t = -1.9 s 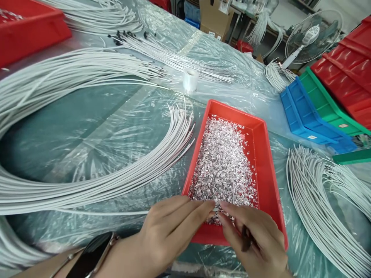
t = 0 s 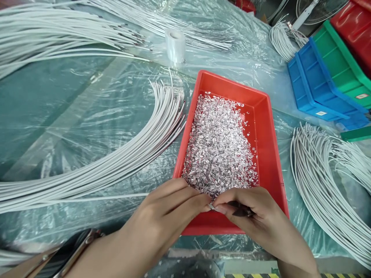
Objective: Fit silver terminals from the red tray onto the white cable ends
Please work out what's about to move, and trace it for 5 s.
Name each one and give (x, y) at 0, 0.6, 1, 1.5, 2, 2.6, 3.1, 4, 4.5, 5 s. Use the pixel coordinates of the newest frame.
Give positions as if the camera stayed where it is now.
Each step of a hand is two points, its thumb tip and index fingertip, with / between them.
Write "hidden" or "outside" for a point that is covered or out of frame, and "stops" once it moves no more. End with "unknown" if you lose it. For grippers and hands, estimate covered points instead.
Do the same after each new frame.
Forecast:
small dark thread snips: (241, 210) (240, 212) (243, 209) (242, 206) (235, 213) (242, 214) (240, 218) (238, 218) stops
white cable: (110, 198) (112, 197) (113, 196) (115, 196) (119, 195) (121, 194) (121, 194) (122, 194) stops
left hand: (196, 208)/(213, 204) (198, 209)/(213, 203) (198, 210)/(212, 202) (199, 211)/(215, 205) (200, 212)/(216, 208) (203, 212)/(215, 213) (203, 210)/(213, 211) (203, 210)/(207, 219) (204, 212)/(207, 221) (203, 211)/(205, 222)
right hand: (218, 210)/(214, 213) (218, 216)/(218, 217) (217, 214)/(217, 214) (218, 210)/(218, 213) (221, 218)/(221, 220) (218, 222)/(219, 219) (218, 224)/(218, 221) stops

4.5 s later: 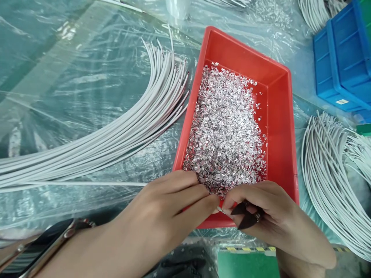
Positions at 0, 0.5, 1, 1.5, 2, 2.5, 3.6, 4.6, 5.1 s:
small dark thread snips: (249, 215) (247, 215) (246, 214) (246, 214) (246, 209) (253, 207) (259, 223) (226, 199) (226, 199)
white cable: (110, 184) (112, 184) (115, 183) (117, 183) (122, 182) (107, 183) (96, 187) (48, 201) (60, 199)
left hand: (215, 210)/(215, 217) (214, 210)/(212, 218) (211, 210)/(213, 217) (209, 211)/(219, 214) (212, 209)/(220, 208) (207, 210)/(223, 204) (211, 206)/(224, 206) (203, 196)/(216, 208) (200, 200)/(214, 208)
right hand: (224, 217)/(225, 214) (223, 218)/(226, 214) (228, 217)/(227, 214) (229, 221)/(227, 213) (230, 218)/(231, 213) (226, 216)/(226, 210) (233, 214)/(231, 214) (225, 210)/(212, 186) (224, 209)/(208, 186)

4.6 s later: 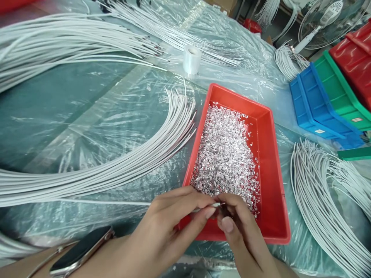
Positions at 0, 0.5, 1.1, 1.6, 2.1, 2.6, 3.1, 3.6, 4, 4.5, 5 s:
small dark thread snips: (224, 210) (224, 210) (222, 208) (223, 213) (227, 206) (250, 222) (246, 227) (245, 237) (245, 243) (243, 228) (241, 218)
white cable: (113, 202) (117, 202) (119, 203) (121, 203) (109, 205) (124, 203) (128, 205) (128, 206) (130, 206) (132, 204) (135, 202)
left hand: (207, 206)/(217, 215) (204, 210)/(215, 216) (200, 214)/(214, 216) (200, 219)/(217, 219) (202, 218)/(215, 219) (210, 220)/(221, 222) (206, 226)/(213, 234) (204, 224)/(218, 228) (205, 223)/(220, 226) (207, 224)/(221, 232) (203, 221)/(217, 227)
right hand: (223, 218)/(213, 199) (222, 217)/(210, 199) (220, 216)/(209, 198) (220, 222)/(206, 200) (230, 213)/(215, 199) (225, 222)/(222, 219) (223, 232)/(223, 232) (224, 236)/(222, 232) (224, 231)/(220, 230) (223, 235)/(224, 236) (218, 221)/(223, 232)

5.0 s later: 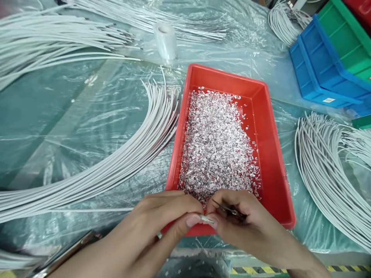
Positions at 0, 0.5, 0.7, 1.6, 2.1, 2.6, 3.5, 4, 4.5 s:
small dark thread snips: (231, 211) (244, 215) (240, 216) (238, 212) (238, 211) (239, 207) (237, 207) (237, 209) (236, 211)
white cable: (101, 210) (80, 220) (77, 223) (78, 223) (80, 222) (84, 222) (84, 220) stops
left hand: (189, 218)/(204, 224) (194, 203)/(191, 225) (194, 206)/(192, 226) (193, 208)/(203, 215) (192, 206)/(205, 208) (194, 208)/(206, 208) (192, 210)/(203, 203) (191, 208)/(202, 203) (191, 206)/(203, 201)
right hand: (206, 217)/(211, 227) (210, 205)/(208, 209) (205, 206)/(207, 210) (208, 205)/(206, 210) (208, 204)/(209, 212) (210, 203)/(212, 213) (213, 201)/(215, 214) (212, 202)/(213, 214) (211, 203)/(212, 213)

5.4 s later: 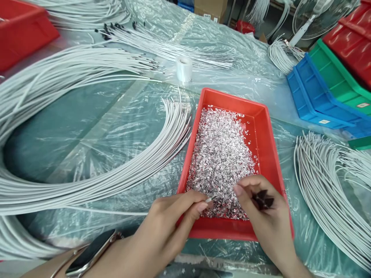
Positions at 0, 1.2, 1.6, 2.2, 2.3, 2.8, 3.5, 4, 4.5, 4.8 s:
small dark thread snips: (262, 201) hidden hidden (262, 207) (262, 209) (267, 214) (188, 229) (123, 248) (115, 250) (113, 256)
white cable: hidden hidden hidden hidden (116, 219) (49, 244) outside outside outside outside

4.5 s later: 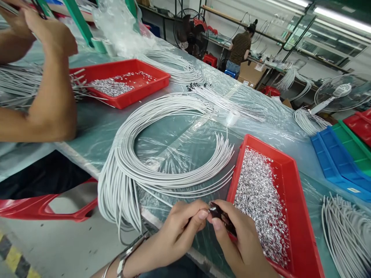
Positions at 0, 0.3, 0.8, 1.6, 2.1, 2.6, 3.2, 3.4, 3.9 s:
small dark thread snips: (223, 217) (222, 219) (226, 225) (234, 241) (235, 235) (234, 228) (234, 228) (234, 227) (235, 230)
white cable: (157, 197) (157, 197) (159, 197) (159, 202) (160, 203) (164, 204) (167, 203) stops
left hand: (206, 211)/(203, 231) (207, 215)/(204, 230) (208, 219)/(208, 231) (214, 220)/(208, 241) (214, 225)/(212, 239) (216, 236)/(215, 241) (214, 237)/(213, 241) (213, 236)/(213, 243) (213, 241)/(214, 245)
right hand: (215, 220)/(209, 208) (215, 222)/(207, 213) (217, 227)/(209, 218) (228, 231)/(216, 224) (228, 235)/(219, 231) (221, 230)/(236, 249) (220, 232)/(229, 249) (220, 232)/(226, 246) (216, 236)/(222, 248)

